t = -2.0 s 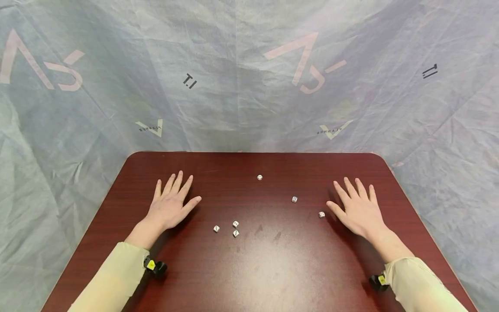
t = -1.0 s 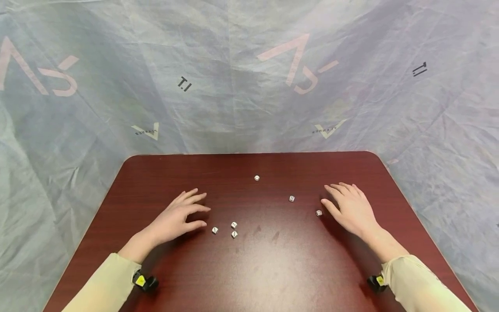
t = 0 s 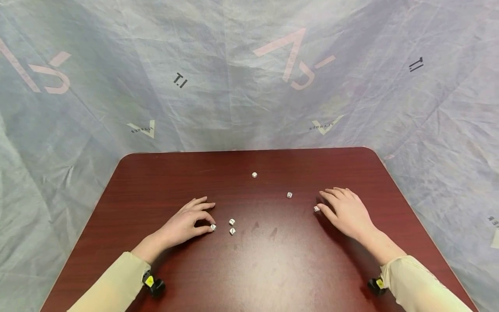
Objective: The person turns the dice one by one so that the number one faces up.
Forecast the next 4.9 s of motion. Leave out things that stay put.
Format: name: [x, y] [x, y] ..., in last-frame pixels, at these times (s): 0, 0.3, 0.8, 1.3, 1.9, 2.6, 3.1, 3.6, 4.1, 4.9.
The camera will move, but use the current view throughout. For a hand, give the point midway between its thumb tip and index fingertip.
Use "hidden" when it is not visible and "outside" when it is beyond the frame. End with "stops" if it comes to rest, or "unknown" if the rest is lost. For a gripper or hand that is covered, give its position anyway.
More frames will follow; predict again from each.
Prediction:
small white die: [317, 209] [317, 209] [317, 209] [317, 209] [317, 208] [317, 209] [316, 208] [317, 208] [315, 205] [306, 205]
right hand: [321, 200] [323, 201] [322, 207] [319, 208] [319, 210] [319, 210] [319, 209] [319, 210] [317, 207] [309, 208]

